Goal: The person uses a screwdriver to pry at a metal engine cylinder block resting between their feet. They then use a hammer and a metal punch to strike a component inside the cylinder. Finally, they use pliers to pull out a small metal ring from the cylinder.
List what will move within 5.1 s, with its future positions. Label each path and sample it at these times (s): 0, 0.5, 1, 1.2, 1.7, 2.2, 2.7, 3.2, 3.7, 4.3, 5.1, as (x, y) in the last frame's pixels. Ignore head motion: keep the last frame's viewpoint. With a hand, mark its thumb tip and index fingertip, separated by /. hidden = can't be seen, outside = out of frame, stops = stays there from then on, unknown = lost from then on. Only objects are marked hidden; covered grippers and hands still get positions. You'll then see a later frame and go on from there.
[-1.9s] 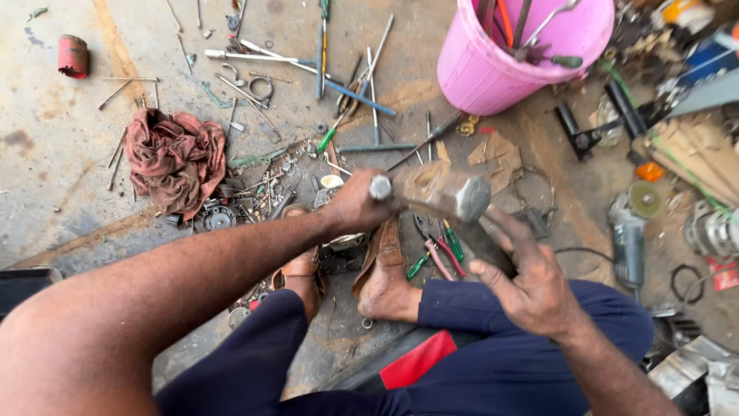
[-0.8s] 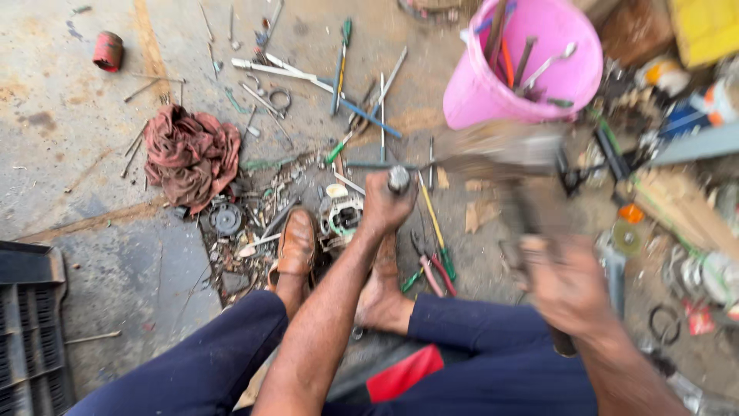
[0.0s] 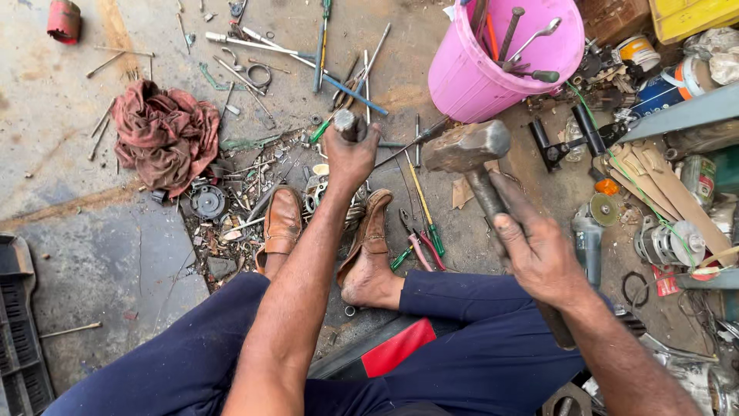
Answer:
steel sledge hammer: (482, 185) (464, 188) (459, 191) (461, 183) (657, 35) (452, 45) (618, 76) (504, 59) (488, 71) (448, 149) (379, 246)
steel chisel punch: (346, 126) (349, 129) (352, 129) (357, 124) (374, 124) (362, 115) (372, 111) (375, 126) (381, 129) (371, 111) (327, 127)
finned metal engine cylinder: (327, 198) (327, 198) (327, 198) (327, 198) (327, 198) (327, 198) (327, 198) (327, 198) (327, 198) (327, 198) (346, 194)
left hand: (376, 125)/(362, 139) (378, 129)/(368, 143) (380, 129)/(369, 143) (382, 129)/(373, 143) (389, 129)/(380, 140) (385, 122)/(380, 132) (388, 128)/(380, 136) (392, 136)/(380, 143) (395, 140)/(384, 141) (392, 129)/(375, 124) (351, 140)/(342, 141)
right hand: (496, 219)/(496, 176) (478, 223)/(476, 182) (476, 225)/(475, 188) (478, 217)/(476, 177) (507, 93)/(505, 28) (478, 92)/(467, 19) (465, 125)/(465, 107) (477, 112)/(472, 99) (515, 115)/(503, 79) (470, 179)/(463, 154) (381, 259)/(374, 253)

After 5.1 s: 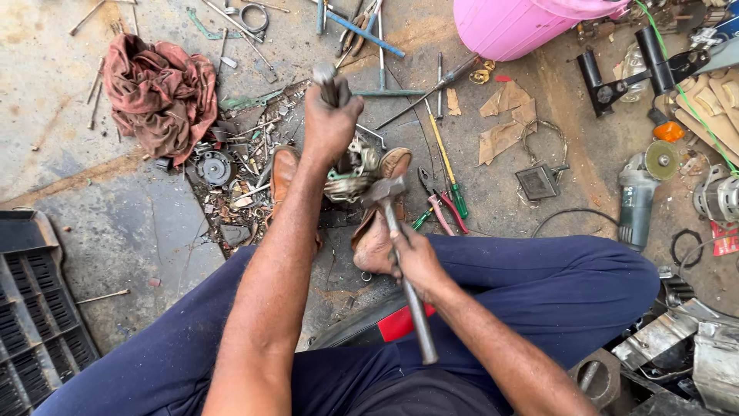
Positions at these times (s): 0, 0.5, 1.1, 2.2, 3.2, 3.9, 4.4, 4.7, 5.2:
steel sledge hammer: (391, 220) (402, 209) (400, 208) (728, 72) (607, 4) outside outside outside (414, 101)
steel chisel punch: (329, 90) (304, 109) (319, 98) (382, 76) (377, 83) (379, 67) (369, 56) (368, 72) (372, 128)
finned metal engine cylinder: (352, 169) (357, 159) (366, 155) (329, 154) stops
left hand: (358, 104)/(347, 106) (339, 106)/(327, 119) (360, 86)/(343, 107) (400, 74)/(393, 90) (407, 80)/(389, 99) (402, 66)/(394, 74) (400, 61)/(384, 79) (393, 73)/(385, 73) (389, 100)/(384, 77)
right hand: (394, 234)/(387, 226) (404, 223)/(396, 212) (403, 223)/(398, 209) (536, 75)/outside (521, 117)/(512, 51) (585, 20)/outside (451, 144)/(462, 137) (491, 65)/(496, 44) (433, 115)/(431, 99)

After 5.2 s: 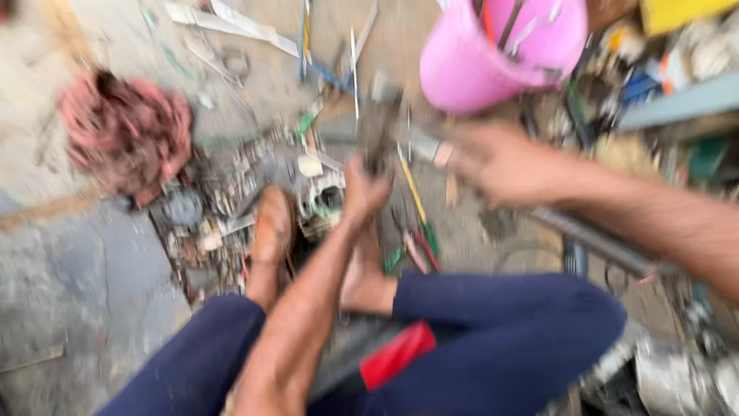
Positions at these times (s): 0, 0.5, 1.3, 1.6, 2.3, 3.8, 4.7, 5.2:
steel sledge hammer: (421, 142) (524, 111) (573, 127) (506, 171) (464, 171) (515, 243) (521, 261) (508, 291)
steel chisel punch: (372, 162) (354, 114) (391, 153) (394, 157) (389, 147) (425, 214) (424, 217) (414, 218)
left hand: (389, 137)/(386, 116) (388, 109)/(381, 121) (416, 155)/(414, 129) (428, 151)/(431, 131) (413, 141)/(407, 145) (448, 221)/(447, 212) (454, 212)/(447, 209) (450, 216)/(441, 207)
right hand: (440, 157)/(435, 141) (548, 140)/(531, 89) (574, 208)/(578, 156) (547, 215)/(546, 175) (485, 217)/(482, 159) (521, 283)/(529, 239) (523, 303)/(534, 261) (510, 315)/(507, 313)

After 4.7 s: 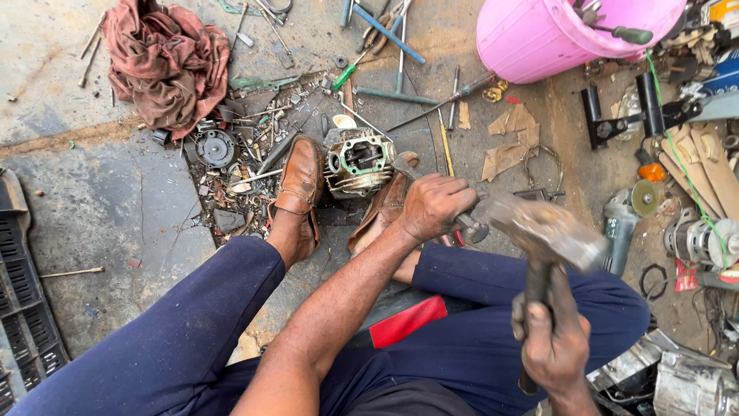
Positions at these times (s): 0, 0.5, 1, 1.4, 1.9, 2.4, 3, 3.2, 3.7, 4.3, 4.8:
steel sledge hammer: (540, 260) (521, 289) (542, 278) (536, 273) (490, 226) (444, 158) (415, 114) stops
steel chisel punch: (445, 206) (435, 205) (444, 193) (441, 192) (436, 174) (256, 118) (210, 203) (194, 191) (213, 189) stops
red and pink handled pliers: (451, 238) (451, 238) (451, 238) (451, 238) (451, 238) (451, 238) (451, 238) (453, 165) (469, 180) (439, 138) (441, 120)
left hand: (473, 203)/(466, 200) (469, 207)/(461, 197) (463, 192)/(457, 178) (456, 197)/(455, 179) (463, 159)/(449, 162) (304, 142)/(285, 143) (232, 221)/(240, 201) (230, 226)/(232, 208) (263, 198)/(261, 169) (350, 191)/(342, 133) (346, 193)/(340, 137)
right hand: (536, 303)/(553, 262) (519, 314)/(516, 311) (526, 302)/(531, 275) (514, 302)/(537, 266) (491, 248)/(475, 253) (432, 174)/(439, 169) (422, 148)/(424, 145) (423, 211)/(435, 202) (438, 229)/(443, 229) (400, 221)/(398, 200) (391, 221)/(402, 167)

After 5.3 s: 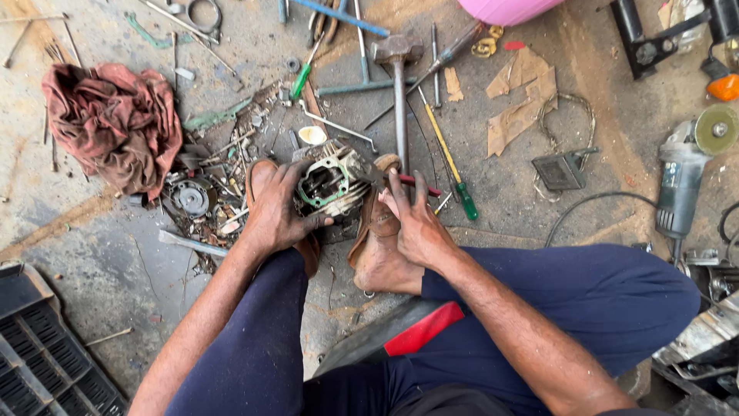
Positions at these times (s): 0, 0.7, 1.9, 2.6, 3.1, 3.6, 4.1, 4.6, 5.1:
red and pink handled pliers: (387, 187) (373, 213) (372, 216) (390, 196) (425, 164) (441, 184) (439, 191) (405, 211) (378, 219)
finned metal engine cylinder: (331, 181) (343, 175) (345, 172) (347, 179) (345, 182) (345, 189) stops
left hand: (329, 223)/(309, 159) (369, 194)/(344, 135) (365, 175)/(345, 149) (369, 227)/(344, 147) (363, 209)/(354, 153) (361, 201)/(360, 176) (364, 202)/(362, 168) (364, 219)/(369, 168) (372, 204)/(369, 156)
right hand: (409, 227)/(394, 171) (364, 265)/(390, 192) (367, 270)/(400, 202) (416, 234)/(402, 173) (470, 184)/(438, 155) (473, 214)/(449, 188) (471, 229)/(453, 199) (456, 255)/(420, 216) (377, 277)/(382, 218)

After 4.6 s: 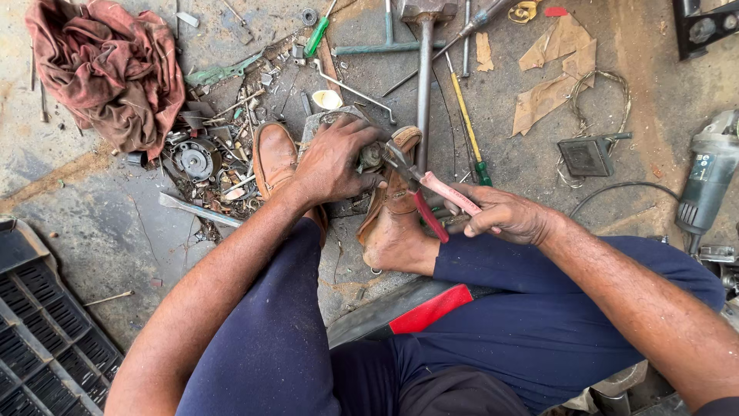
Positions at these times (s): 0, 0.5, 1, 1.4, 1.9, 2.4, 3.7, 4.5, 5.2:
red and pink handled pliers: (424, 185) (394, 192) (386, 210) (380, 212) (400, 184) (407, 186) (438, 123) (444, 118) (444, 118)
finned metal engine cylinder: (356, 156) (354, 158) (360, 159) (359, 159) (363, 167) (351, 186) (352, 145) (348, 151) (349, 151)
left hand: (378, 190)/(386, 136) (388, 175)/(387, 122) (380, 162)/(386, 134) (374, 160)/(385, 123) (382, 212)/(369, 111) (332, 218)/(357, 146) (347, 183)/(340, 125) (348, 179)/(338, 119) (348, 179)/(338, 118)
right hand: (472, 233)/(435, 191) (386, 252)/(396, 191) (367, 267)/(383, 200) (357, 263)/(376, 202) (416, 230)/(399, 186) (428, 219)/(424, 201) (430, 158)/(440, 126) (358, 154)/(372, 125) (365, 149)/(360, 122)

